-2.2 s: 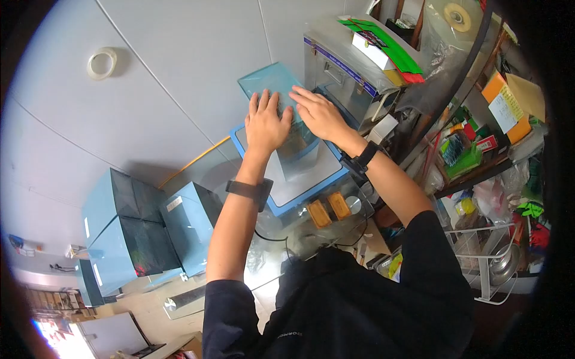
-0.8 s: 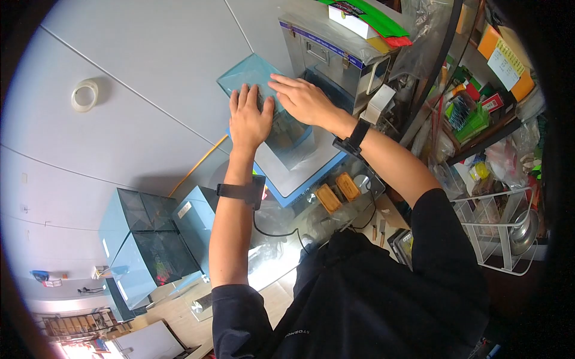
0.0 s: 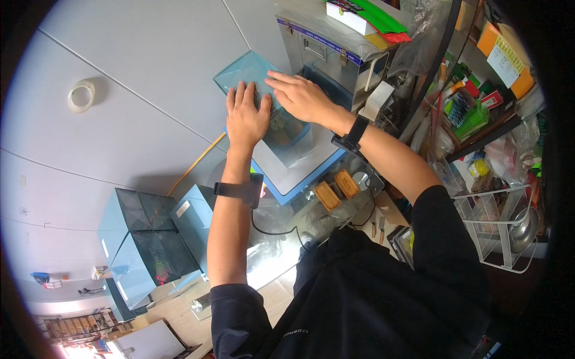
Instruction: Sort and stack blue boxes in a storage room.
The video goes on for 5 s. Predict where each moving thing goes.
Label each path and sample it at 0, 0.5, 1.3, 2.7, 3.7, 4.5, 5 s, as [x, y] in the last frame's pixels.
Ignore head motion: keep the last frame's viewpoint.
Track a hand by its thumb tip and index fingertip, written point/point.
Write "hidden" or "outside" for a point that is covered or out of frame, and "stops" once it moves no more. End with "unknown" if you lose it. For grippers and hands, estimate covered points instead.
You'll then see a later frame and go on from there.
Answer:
plastic-wrapped blue box: [266, 106] [266, 106] [266, 106] [265, 98] [257, 91] [256, 103] [258, 105]

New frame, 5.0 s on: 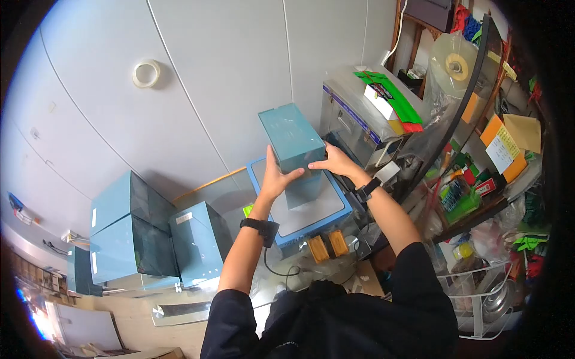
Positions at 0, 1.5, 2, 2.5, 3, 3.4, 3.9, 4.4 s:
plastic-wrapped blue box: [294, 153] [285, 149] [287, 152] [286, 152] [284, 148] [280, 146] [295, 144] [302, 182]
left hand: [299, 168]/[270, 145] [298, 173]/[270, 160] [297, 197]/[278, 182] [290, 200]/[279, 186] [246, 127]/[252, 126] [239, 120]/[258, 127] [268, 163]/[257, 151] [287, 215]/[279, 210]
right hand: [310, 166]/[311, 143] [311, 165]/[313, 160] [311, 165]/[315, 160] [309, 165]/[311, 157] [308, 176]/[320, 168] [327, 129]/[313, 143] [338, 127]/[322, 131] [343, 188]/[337, 181]

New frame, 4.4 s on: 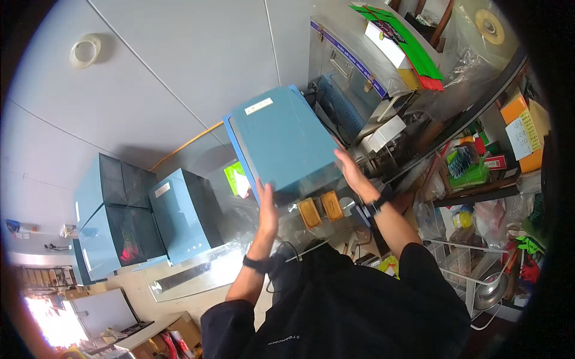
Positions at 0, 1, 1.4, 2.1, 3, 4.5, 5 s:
plastic-wrapped blue box: [285, 144] [276, 137] stops
left hand: [266, 187]/[259, 178] [271, 173]/[256, 168] stops
right hand: [337, 151]/[330, 139] [315, 151]/[315, 135] stops

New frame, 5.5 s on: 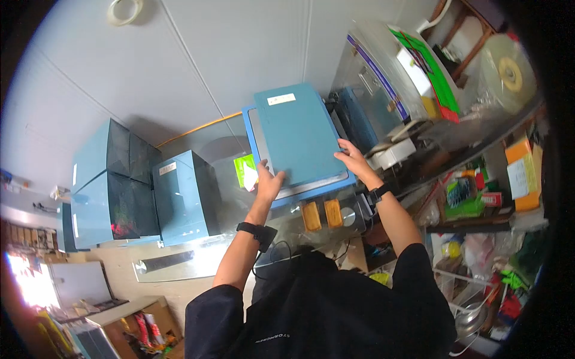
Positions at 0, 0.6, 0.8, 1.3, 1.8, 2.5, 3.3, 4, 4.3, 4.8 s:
plastic-wrapped blue box: [298, 135] [296, 135] [302, 131] [292, 125] [264, 139] [267, 133] [273, 135] [268, 131] [266, 133] [274, 129]
left hand: [281, 169]/[264, 161] [277, 149]/[264, 148] [281, 148]/[270, 149] [283, 149]/[280, 139] [282, 177]/[280, 164] [294, 177]/[285, 160] [293, 175]/[285, 160] [285, 177]/[276, 162] [284, 177]/[276, 162] [281, 158]/[272, 149]
right hand: [334, 152]/[337, 139] [329, 143]/[328, 136] [332, 140]/[335, 127] [294, 143]/[312, 120] [287, 145]/[289, 126] [294, 142]/[296, 124] [295, 141]/[297, 124] [283, 147]/[289, 126] unknown

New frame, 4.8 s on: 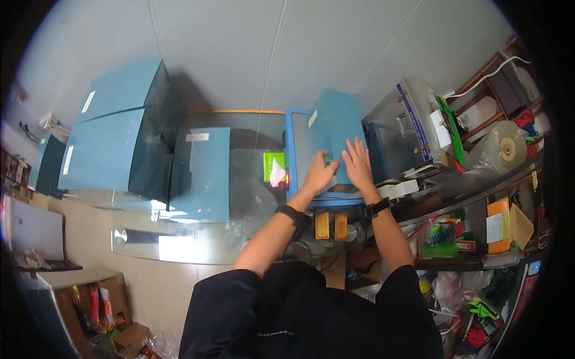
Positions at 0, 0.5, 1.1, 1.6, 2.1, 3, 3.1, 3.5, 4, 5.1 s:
plastic-wrapped blue box: [336, 136] [345, 141] [355, 141] [362, 142] [339, 140] [343, 152] [344, 151] [348, 153] [355, 156] [346, 153]
left hand: [337, 162]/[324, 153] [347, 151]/[325, 147] [353, 153]/[339, 147] [359, 150]/[346, 147] [317, 143]/[300, 136] [317, 153]/[312, 153] [317, 153]/[311, 149] [318, 168]/[313, 158] [320, 167]/[316, 156] [321, 172]/[316, 164]
right hand: [345, 153]/[349, 140] [362, 195]/[368, 188] [381, 184]/[381, 181] [382, 179]/[386, 178] [349, 185]/[355, 177] [370, 173]/[377, 170] [371, 179]/[379, 173] [362, 204]/[372, 194] [366, 200]/[376, 190] [370, 201]/[375, 188]

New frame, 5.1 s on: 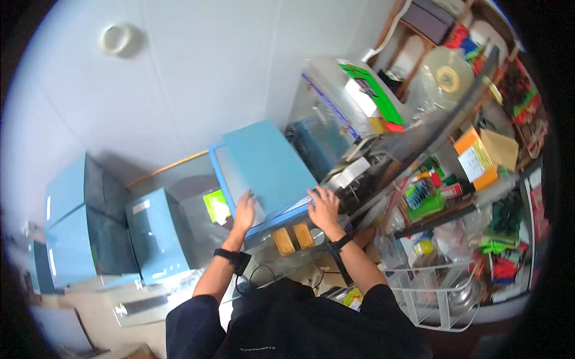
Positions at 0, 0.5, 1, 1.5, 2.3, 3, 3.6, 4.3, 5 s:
plastic-wrapped blue box: [268, 169] [265, 169] [262, 170] [262, 166] [263, 169] [264, 163] [256, 154] [253, 165] [271, 158]
left hand: [251, 198]/[247, 190] [257, 199]/[246, 187] [250, 198]/[240, 185] [239, 183]/[230, 177] [238, 186]/[232, 181] [244, 184]/[238, 180] [242, 185]/[239, 175] [256, 179]/[244, 163] [276, 182]/[273, 171]
right hand: [311, 205]/[311, 191] [308, 208]/[307, 192] [304, 208]/[300, 191] [301, 163]/[301, 159] [291, 167]/[291, 168] [291, 162]/[292, 159] [260, 168]/[262, 156] [280, 183]/[284, 165] [284, 179]/[292, 163]

